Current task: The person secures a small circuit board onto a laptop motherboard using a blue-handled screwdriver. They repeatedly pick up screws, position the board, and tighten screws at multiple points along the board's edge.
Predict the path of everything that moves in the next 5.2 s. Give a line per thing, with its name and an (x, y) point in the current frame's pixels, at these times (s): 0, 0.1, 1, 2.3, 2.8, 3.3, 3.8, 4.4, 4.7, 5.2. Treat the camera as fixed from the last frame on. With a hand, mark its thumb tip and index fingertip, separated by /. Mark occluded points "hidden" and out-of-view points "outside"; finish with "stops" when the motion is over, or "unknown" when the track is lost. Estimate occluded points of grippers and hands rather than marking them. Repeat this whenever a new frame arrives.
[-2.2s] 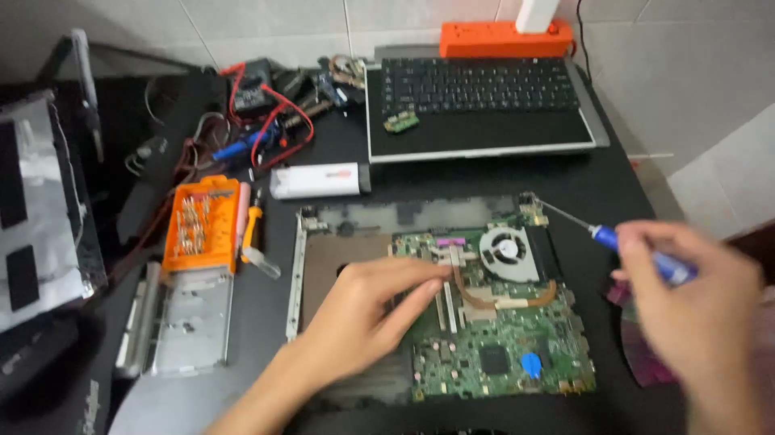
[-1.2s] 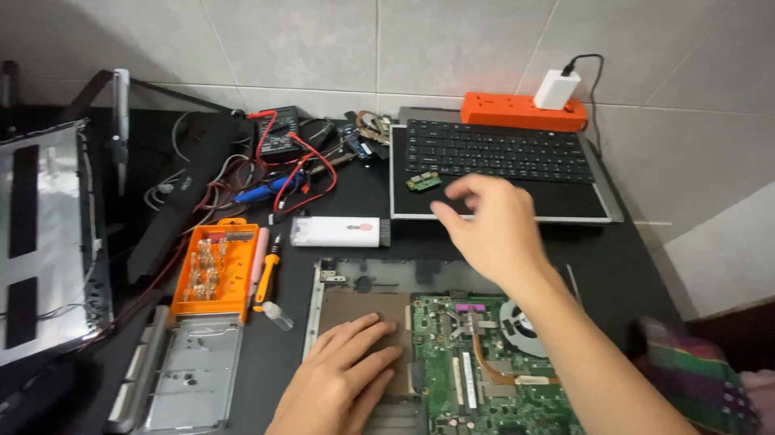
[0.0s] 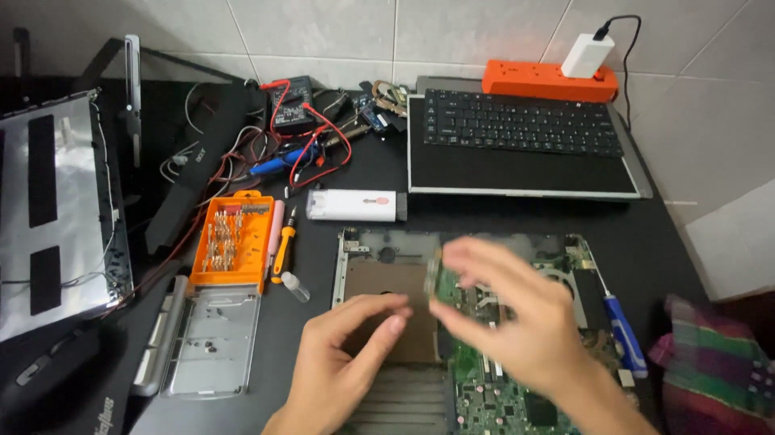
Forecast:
small green USB circuit board: (436, 278) (434, 316) (418, 368) (387, 387) (330, 414) (334, 397) stops
left hand: (401, 323)/(409, 305) (420, 343)/(426, 318) (406, 371)/(406, 362) (380, 397)/(374, 365) (320, 419)/(317, 407) (319, 394)/(322, 388) (319, 391)/(324, 387) stops
right hand: (436, 304)/(443, 263) (439, 342)/(445, 301) (411, 402)/(431, 355) (401, 381)/(395, 363) (339, 434)/(342, 395) (341, 432)/(344, 389) (339, 430)/(342, 390) (338, 423)/(345, 389) (338, 421)/(343, 385) (341, 405)/(336, 391)

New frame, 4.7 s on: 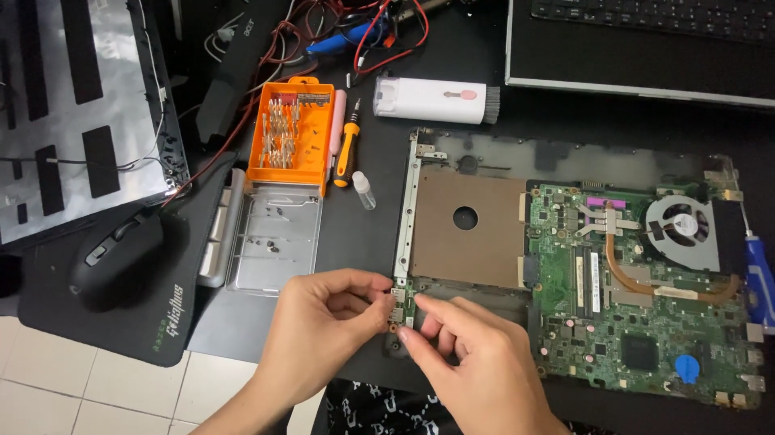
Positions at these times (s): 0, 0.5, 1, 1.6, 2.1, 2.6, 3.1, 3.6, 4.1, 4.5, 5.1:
blue-handled screwdriver: (757, 263) (757, 263) (757, 263) (757, 263) (756, 255) (741, 237) (416, 399) (89, 234) (114, 226) (118, 223) (158, 268)
left hand: (392, 301)/(394, 295) (394, 300)/(394, 297) (397, 312)/(402, 297) (408, 312)/(403, 316) (416, 322)/(407, 313) (390, 336)/(392, 309) (372, 392)/(376, 356) (142, 227)/(152, 238) (160, 220)/(171, 230) (166, 221)/(176, 227) (241, 266)/(246, 265)
right hand: (408, 336)/(414, 302) (413, 322)/(407, 307) (417, 318)/(418, 318) (774, 284)/outside (762, 268)/(766, 259) (750, 288)/(678, 259) (417, 410)/(399, 364) (469, 378)/(437, 344) (502, 368)/(476, 348) (500, 372)/(476, 349) (462, 340)/(451, 323)

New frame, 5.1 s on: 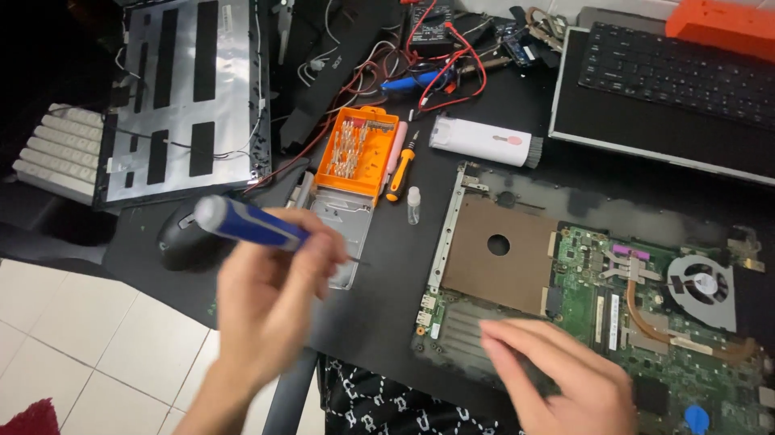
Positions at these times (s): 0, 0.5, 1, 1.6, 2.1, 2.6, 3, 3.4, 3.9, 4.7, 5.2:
blue-handled screwdriver: (264, 230) (393, 277) (378, 288) (373, 294) (368, 298) (398, 305) (412, 301) (416, 306) (422, 326) (417, 308) (419, 299)
tiny black screw: (368, 263) hidden hidden (478, 323) hidden hidden hidden hidden hidden hidden hidden
left hand: (326, 239)/(328, 240) (444, 293)/(447, 291) (434, 300)/(438, 293) (430, 308)/(436, 298) (422, 322)/(427, 307) (429, 329)/(424, 317) (436, 325)/(424, 327) (439, 328)/(426, 330) (416, 337)/(445, 324) (423, 329)/(408, 343) (425, 327)/(428, 340)
right hand: (488, 342)/(480, 326) (464, 329)/(467, 305) (479, 322)/(464, 320) (482, 324)/(463, 330) (465, 333)/(446, 343) (495, 307)/(469, 282) (504, 313)/(483, 285) (500, 318)/(483, 290) (458, 350)/(397, 349) (426, 340)/(454, 338) (416, 328)/(459, 333)

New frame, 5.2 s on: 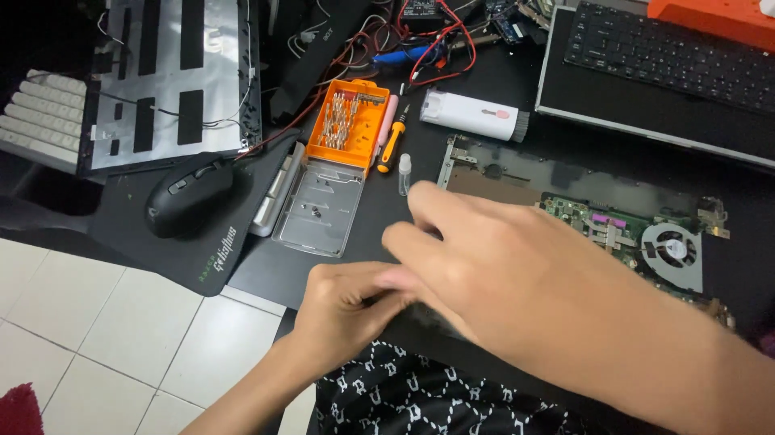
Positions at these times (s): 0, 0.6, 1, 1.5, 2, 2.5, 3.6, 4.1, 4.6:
left hand: (416, 286)/(419, 298) (408, 288)/(379, 312) (405, 282)/(399, 307) (393, 290)/(368, 315) (382, 291)/(356, 312) (399, 292)/(390, 301) (409, 311)/(399, 308) (402, 309)/(387, 319) (404, 307)/(392, 317)
right hand: (408, 281)/(450, 284) (409, 293)/(413, 285) (466, 268)/(433, 285) (457, 283)/(428, 295) (478, 292)/(433, 309) (467, 293)/(444, 298) (472, 310)/(456, 320) (464, 320)/(455, 335) (456, 315)/(440, 326)

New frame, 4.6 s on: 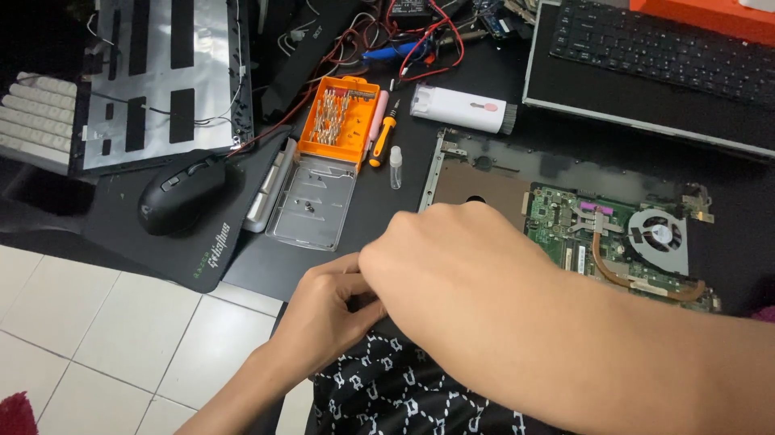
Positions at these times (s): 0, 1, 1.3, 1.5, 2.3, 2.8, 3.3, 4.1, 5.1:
blue-handled screwdriver: hidden hidden (307, 201) (205, 153) (225, 157) (236, 174) (355, 216) (350, 220) (371, 225)
tiny black screw: hidden hidden hidden hidden (308, 201) (330, 211) hidden hidden hidden
left hand: (397, 296)/(385, 306) (393, 273)/(381, 283) (332, 232)/(322, 219) (266, 175)/(258, 162) (270, 174)/(265, 164) (307, 193)/(298, 177) (399, 239)/(404, 240) (409, 238)/(413, 232) (417, 239)/(417, 228)
right hand: (446, 298)/(430, 309) (426, 260)/(439, 276) (331, 251)/(358, 210) (368, 225)/(358, 184) (443, 259)/(425, 255) (417, 260)/(408, 248) (418, 270)/(415, 251) (434, 261)/(418, 273) (435, 253)/(424, 247)

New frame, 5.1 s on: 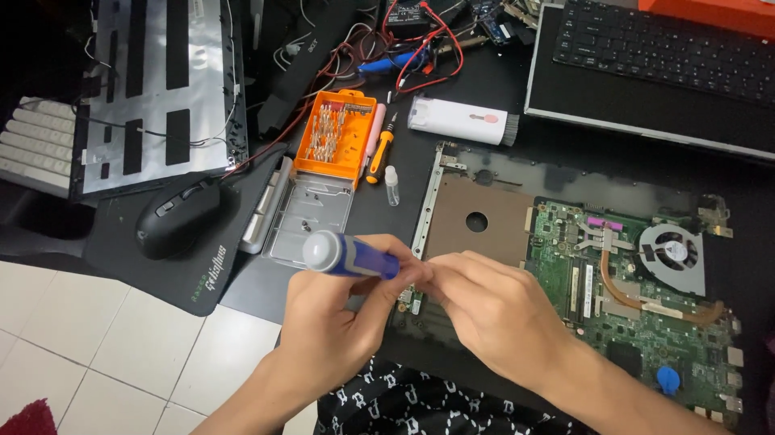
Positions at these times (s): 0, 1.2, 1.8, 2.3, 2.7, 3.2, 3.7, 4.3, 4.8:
blue-handled screwdriver: (361, 259) (403, 227) (403, 233) (414, 226) (406, 227) (410, 216) (408, 227) hidden hidden
left hand: (409, 272)/(409, 262) (417, 256)/(413, 248) (423, 263)/(426, 261) (410, 260)/(417, 276) (395, 263)/(378, 291) (403, 262)/(395, 287) (393, 265)/(374, 290) (413, 263)/(413, 264) (403, 284)/(406, 272)
right hand: (430, 283)/(419, 277) (462, 242)/(453, 219) (430, 235)/(413, 243) (494, 257)/(442, 282) (453, 267)/(431, 279) (473, 262)/(433, 267) (486, 272)/(440, 278) (476, 249)/(444, 247) (472, 260)/(457, 268)

